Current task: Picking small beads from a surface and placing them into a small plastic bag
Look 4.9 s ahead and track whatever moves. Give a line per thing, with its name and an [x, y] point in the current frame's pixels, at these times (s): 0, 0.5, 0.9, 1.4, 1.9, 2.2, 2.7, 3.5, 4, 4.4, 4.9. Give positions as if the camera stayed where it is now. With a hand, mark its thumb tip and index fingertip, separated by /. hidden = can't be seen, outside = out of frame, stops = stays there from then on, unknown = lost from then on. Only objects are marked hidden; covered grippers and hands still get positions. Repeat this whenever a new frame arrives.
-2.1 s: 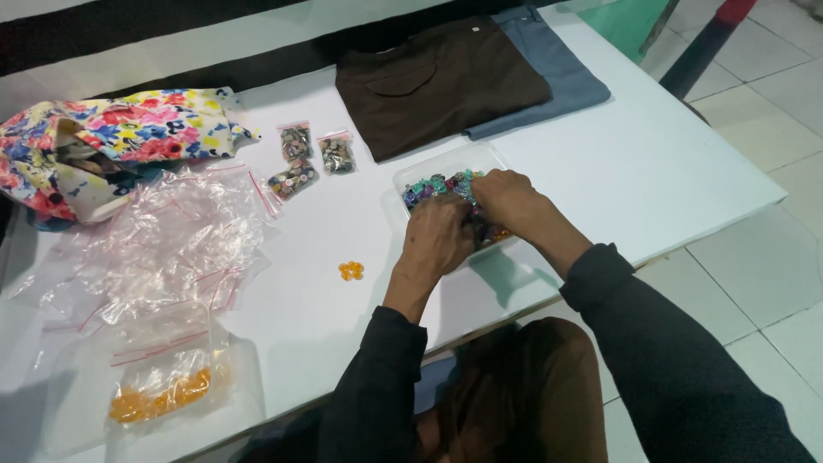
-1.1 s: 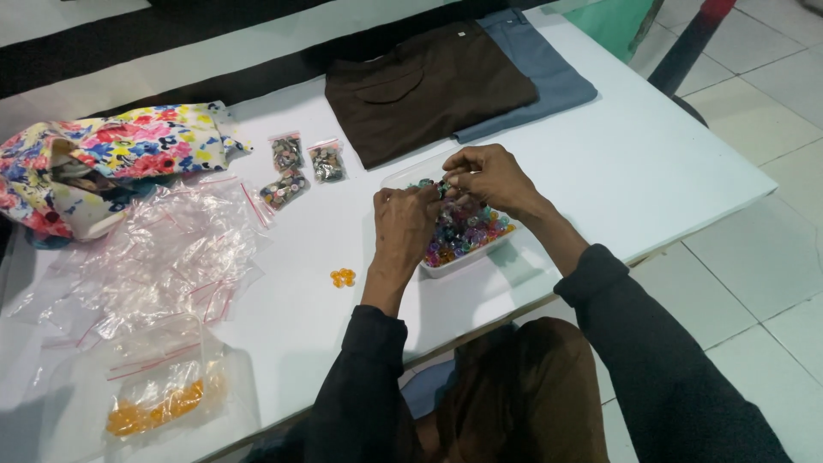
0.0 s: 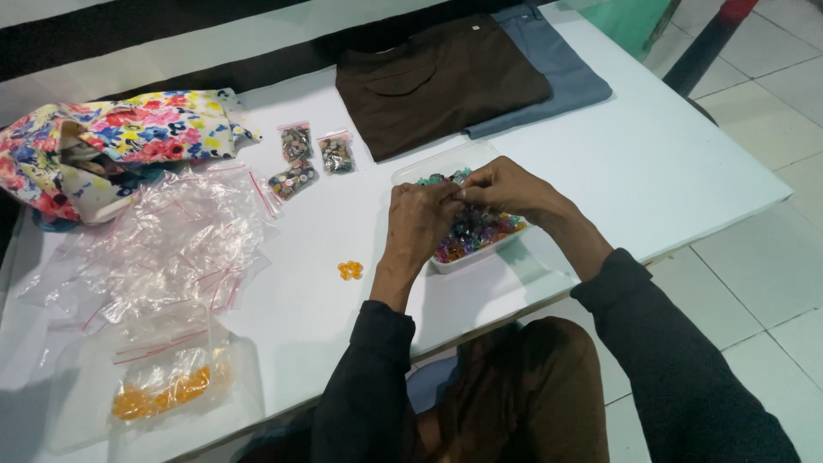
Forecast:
left hand: [460, 202]/[460, 188] [454, 204]/[462, 194] [454, 210]/[459, 200] [449, 211]/[456, 195] [449, 210]/[456, 199] [448, 207]/[454, 200] [443, 207]/[447, 198] [347, 293]/[344, 283] [351, 304]/[329, 275] stops
right hand: [457, 194]/[456, 201] [472, 191]/[463, 185] [489, 196]/[483, 194] [475, 192]/[467, 192] [483, 198]/[478, 197] [480, 198]/[474, 198] [453, 200]/[448, 191] [354, 293]/[347, 287] [359, 297]/[358, 263] [355, 292]/[351, 263] [350, 294]/[347, 265]

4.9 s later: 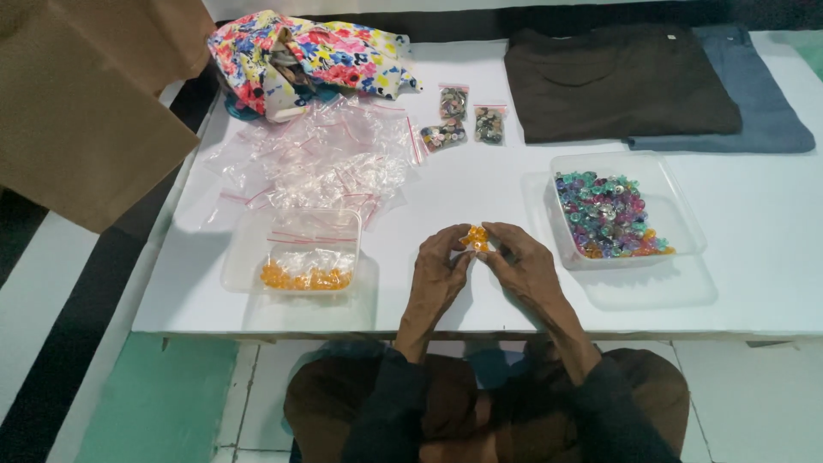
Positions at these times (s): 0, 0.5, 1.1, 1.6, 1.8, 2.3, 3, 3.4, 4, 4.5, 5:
small clear zip bag: hidden hidden [376, 205] [379, 197] [383, 202] [455, 243] [501, 261] [476, 258] [468, 273] [471, 276] [477, 270]
left hand: [473, 256]/[470, 229] [419, 242]/[421, 223] [372, 225]/[376, 215] [381, 212]/[379, 201] [380, 213]/[375, 200] [424, 251]/[428, 244] [481, 279]/[476, 277] [477, 289]/[483, 269] [473, 288]/[478, 286] [485, 290]/[485, 297] [483, 288]/[482, 296]
right hand: [480, 251]/[484, 224] [456, 248]/[453, 241] [397, 202]/[393, 191] [398, 194]/[396, 186] [400, 199]/[399, 192] [482, 244]/[479, 239] [525, 260]/[547, 242] [486, 293]/[488, 277] [488, 297]/[492, 278] [500, 294]/[506, 260] [490, 317]/[487, 267]

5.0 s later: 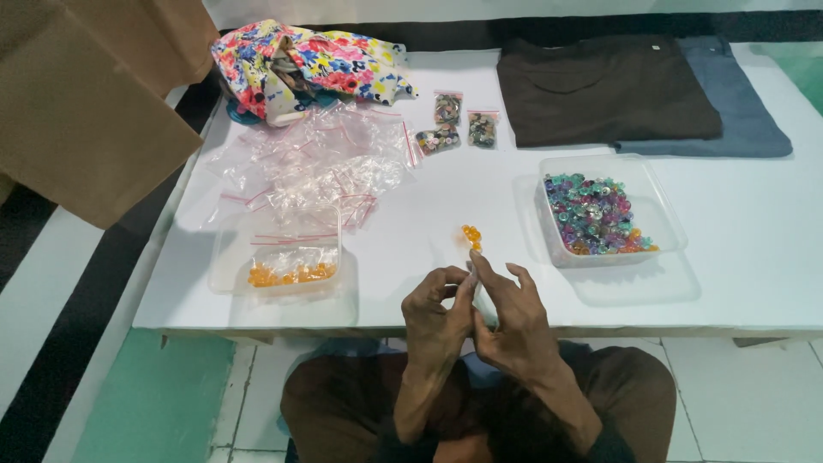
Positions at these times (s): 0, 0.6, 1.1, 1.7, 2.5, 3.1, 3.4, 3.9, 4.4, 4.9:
small clear zip bag: [468, 261] [461, 261] [469, 264] [471, 276] [464, 265] [463, 271] [466, 268] [474, 263] [425, 256] [425, 258]
left hand: [473, 278]/[472, 285] [468, 283]/[461, 286] [469, 276]/[468, 282] [457, 285]/[460, 282] [453, 266]/[457, 262] [443, 265]/[449, 259] [446, 264]/[451, 254] [475, 284]/[474, 274] [415, 255]/[418, 254] [420, 263]/[417, 251]
right hand: [481, 307]/[477, 257] [486, 288]/[487, 246] [479, 288]/[482, 246] [489, 287]/[467, 283] [484, 278]/[472, 278] [487, 289]/[474, 283] [485, 282]/[468, 275] [496, 276]/[481, 270] [495, 238]/[488, 220] [481, 244]/[480, 236]

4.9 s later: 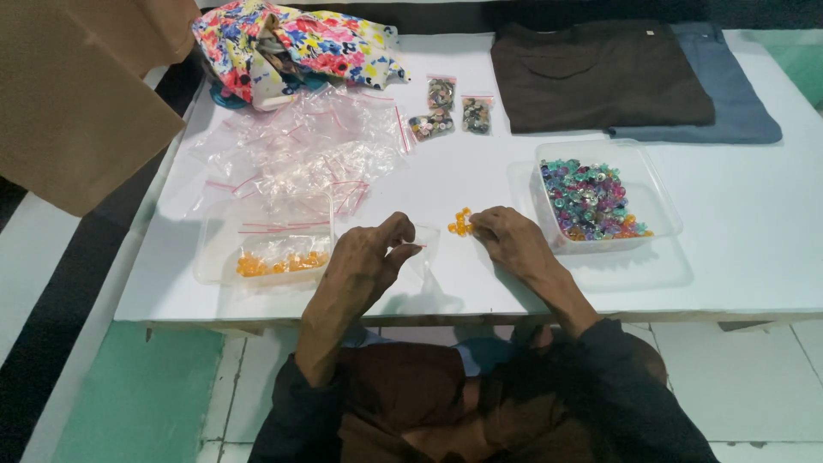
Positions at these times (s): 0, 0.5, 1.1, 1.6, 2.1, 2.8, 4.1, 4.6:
bunch of orange beads: [462, 223] [462, 223] [462, 223] [462, 223] [438, 249] [424, 253] [427, 250] [430, 249]
right hand: [475, 233]/[474, 224] [474, 224]/[472, 212] [475, 212]/[463, 204] [477, 222]/[473, 218] [439, 228]/[430, 217] [468, 238]/[458, 228] [457, 231]/[452, 218] [444, 222]/[434, 214]

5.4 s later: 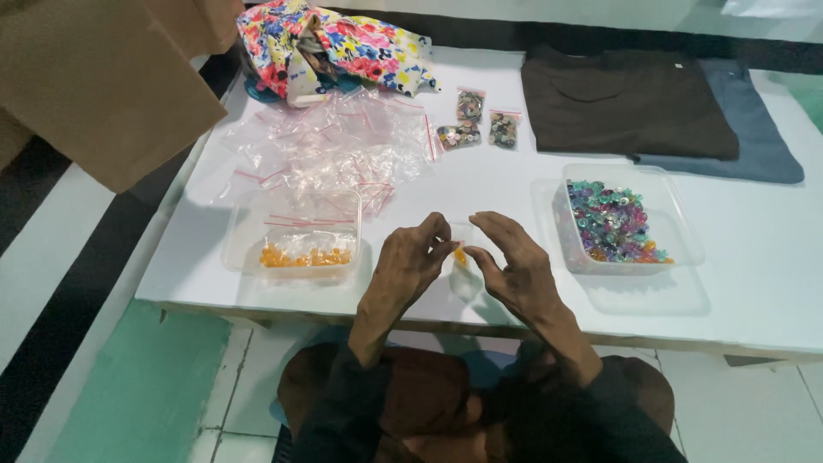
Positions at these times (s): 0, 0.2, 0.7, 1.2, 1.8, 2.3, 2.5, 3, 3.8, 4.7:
small clear zip bag: [460, 246] [465, 249] [477, 257] [475, 261] [457, 260] [334, 221] [328, 227] [336, 233] [338, 239] hidden
bunch of orange beads: [460, 257] [465, 262] [476, 270] [475, 273] [460, 272] [342, 246] [329, 251] [328, 254] hidden hidden
left hand: [454, 247]/[444, 240] [463, 251]/[453, 243] [481, 257]/[466, 239] [491, 259]/[480, 244] [471, 245]/[470, 244] [346, 188]/[335, 183] [334, 201]/[329, 199] [335, 219]/[334, 209] [320, 240]/[335, 238] [379, 203]/[379, 201]
right hand: [466, 247]/[470, 219] [469, 249]/[476, 219] [492, 253]/[494, 206] [494, 243]/[489, 236] [474, 249]/[471, 233] [356, 244]/[343, 214] [331, 246]/[328, 236] [337, 274]/[332, 256] [341, 275]/[328, 259] [440, 258]/[456, 229]

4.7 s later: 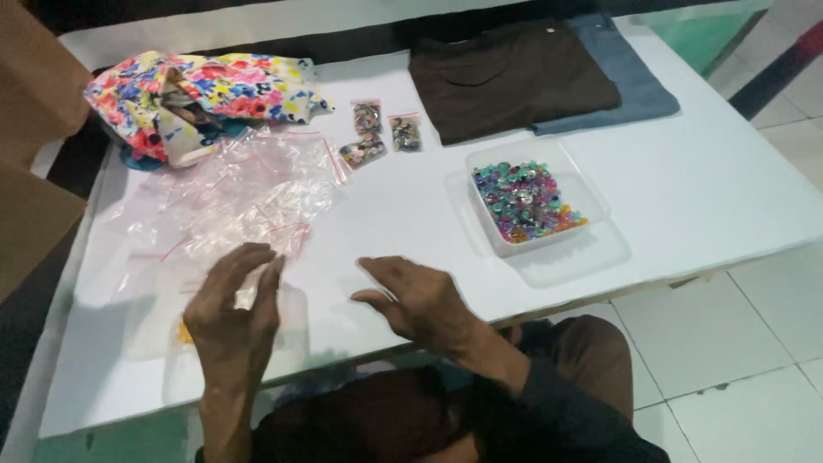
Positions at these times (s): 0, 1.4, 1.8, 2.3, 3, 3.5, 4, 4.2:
left hand: [274, 260]/[273, 259] [520, 212]/[518, 201] [517, 208]/[521, 199] [520, 214]/[523, 189] [534, 189]/[539, 179] [519, 186]/[525, 168] [518, 200]/[522, 192] [519, 200]/[522, 191]
right hand: [355, 296]/[362, 263] [545, 180]/[538, 163] [547, 171]/[543, 168] [546, 198]/[543, 200] [542, 171]/[538, 178] [558, 180]/[549, 184] [537, 198]/[537, 199] [548, 195]/[550, 195]

